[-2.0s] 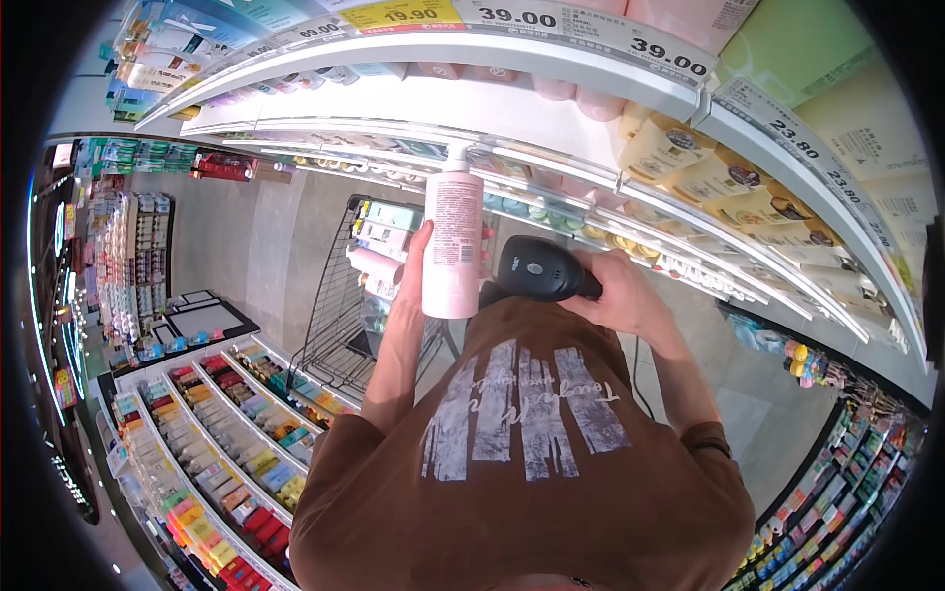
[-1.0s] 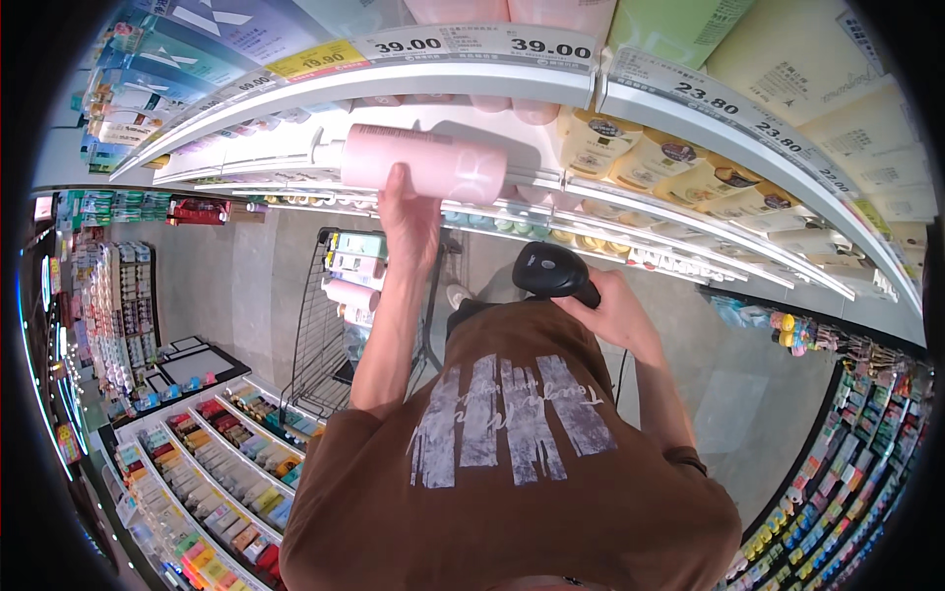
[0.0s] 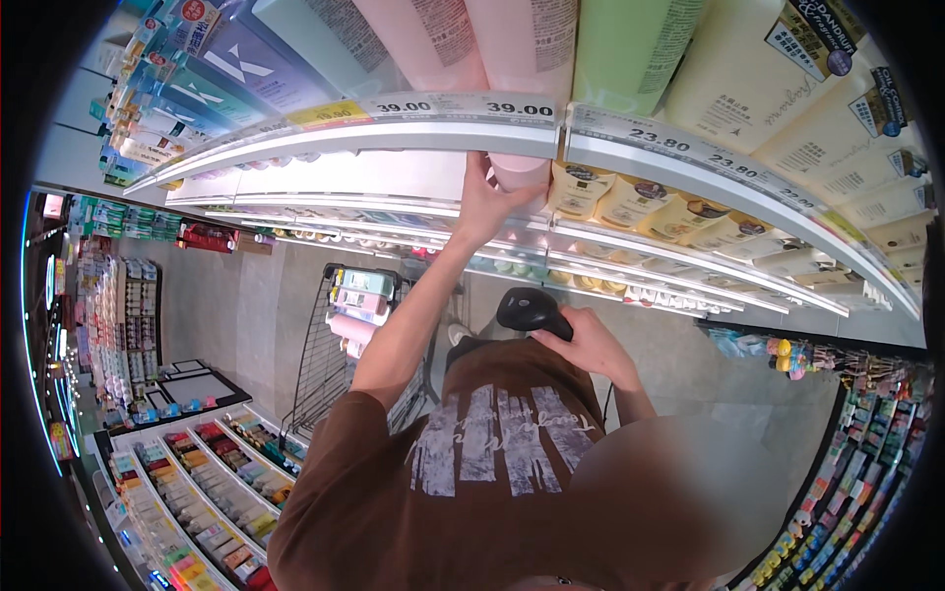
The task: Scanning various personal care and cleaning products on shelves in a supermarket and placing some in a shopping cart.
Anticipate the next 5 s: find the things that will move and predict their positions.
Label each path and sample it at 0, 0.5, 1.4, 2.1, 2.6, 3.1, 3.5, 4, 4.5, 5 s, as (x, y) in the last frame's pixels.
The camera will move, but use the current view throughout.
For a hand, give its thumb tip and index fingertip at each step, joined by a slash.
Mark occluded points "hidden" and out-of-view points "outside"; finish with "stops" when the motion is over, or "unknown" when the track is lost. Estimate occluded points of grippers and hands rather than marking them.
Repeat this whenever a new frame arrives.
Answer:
pink round bottle with white pump: (351, 328) (351, 328) (359, 330) (323, 341) (339, 326) (379, 309) (382, 200) (465, 171) (473, 168) (473, 168)
black handheld barcode scanner: (532, 312) (519, 325) (421, 342) (385, 341) (384, 334) (431, 327) (488, 332) (505, 330) (469, 329) (414, 346)
left hand: (540, 187)/(498, 136) (539, 207)/(495, 158) (376, 324)/(366, 349) (321, 340)/(342, 327) (336, 304)/(367, 304) (367, 292)/(394, 285) (396, 210)/(383, 185) (485, 175)/(464, 140) (429, 237)/(400, 220) (389, 333)/(392, 341)
right hand: (539, 336)/(547, 318) (524, 346)/(532, 328) (421, 355)/(439, 344) (385, 351)/(405, 339) (402, 348)/(407, 329) (444, 348)/(456, 327) (497, 357)/(511, 338) (509, 354)/(523, 337) (473, 349)/(487, 335) (418, 361)/(435, 346)

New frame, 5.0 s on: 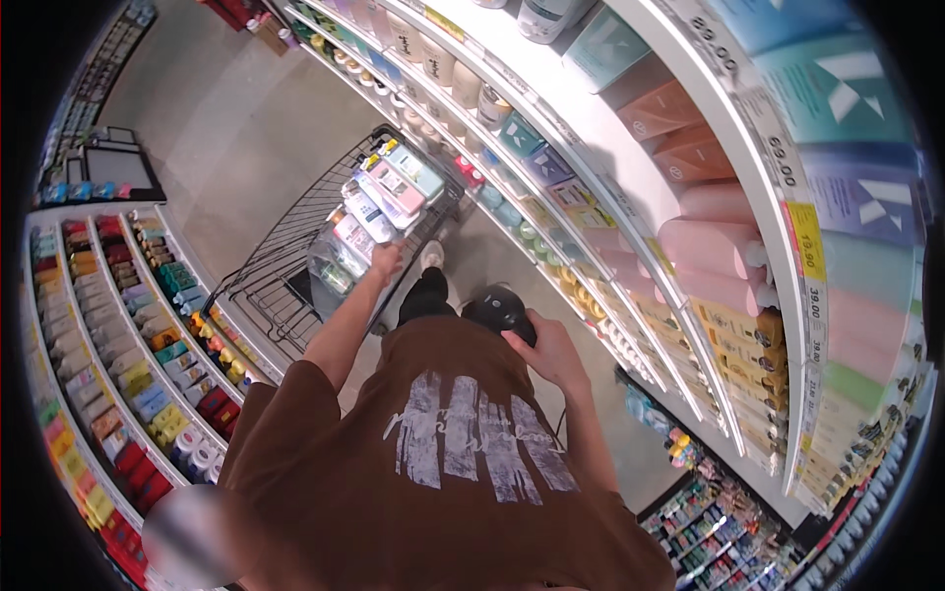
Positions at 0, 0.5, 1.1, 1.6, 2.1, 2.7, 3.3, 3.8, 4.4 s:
pink square bottle with black pump: (396, 186) (396, 186) (396, 186) (405, 191) (396, 197) (401, 189) (406, 191) (397, 196) (356, 241)
black handheld barcode scanner: (502, 313) (494, 330) (484, 329) (480, 337) (476, 335) (462, 333) (463, 335) (467, 339) (476, 306)
left hand: (405, 239)/(395, 244) (408, 186)/(386, 197) (402, 184)/(397, 191) (415, 187)/(377, 202) (409, 190)/(373, 199) (411, 186)/(378, 200) (413, 182)/(373, 198) (403, 183)/(369, 198) (329, 220)/(351, 212)
right hand: (506, 336)/(522, 324) (488, 350)/(506, 347) (477, 350)/(497, 347) (473, 357)/(491, 355) (471, 355)/(490, 351) (458, 351)/(478, 352) (457, 353)/(477, 353) (462, 355)/(481, 356) (478, 327)/(494, 319)

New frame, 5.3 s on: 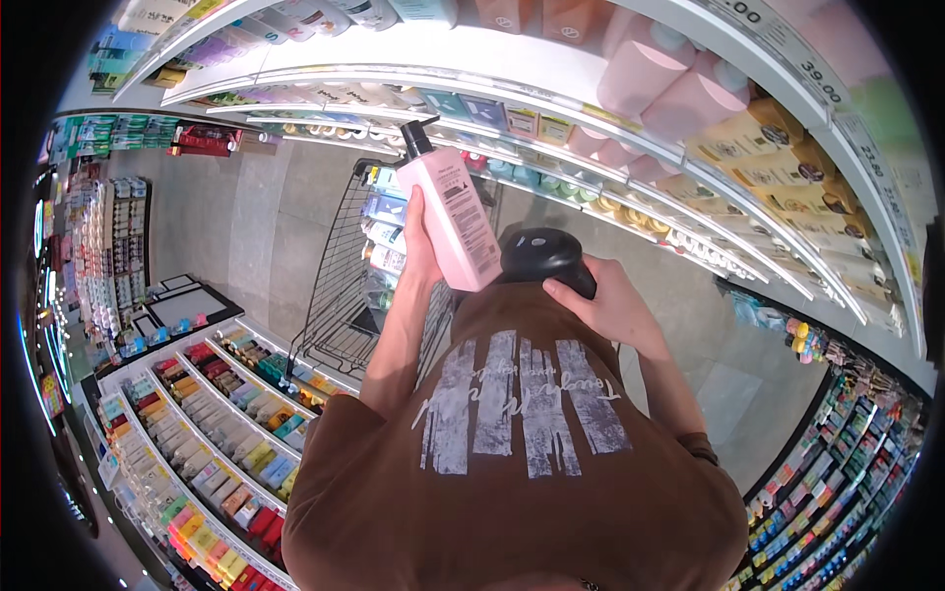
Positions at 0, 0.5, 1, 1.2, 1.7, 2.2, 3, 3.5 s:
pink square bottle with black pump: (450, 217) (471, 200) (470, 46) (488, 41) (556, 29) (561, 40) (565, 48) (565, 48)
black handheld barcode scanner: (543, 257) (561, 255) (588, 248) (586, 257) (576, 257) (564, 262) (529, 254) (489, 234)
left hand: (408, 188)/(458, 181) (422, 177)/(460, 162) (448, 48)/(416, 62) (479, 27)/(437, 46) (588, 51)/(521, 23) (579, 83)/(531, 53) (470, 166)/(453, 155) (421, 290)/(417, 294)
right hand: (549, 290)/(568, 288) (567, 285)/(564, 272) (590, 277)/(589, 279) (587, 285)/(586, 287) (578, 284)/(577, 284) (568, 288)/(567, 278) (530, 272)/(536, 274) (491, 252)/(508, 249)

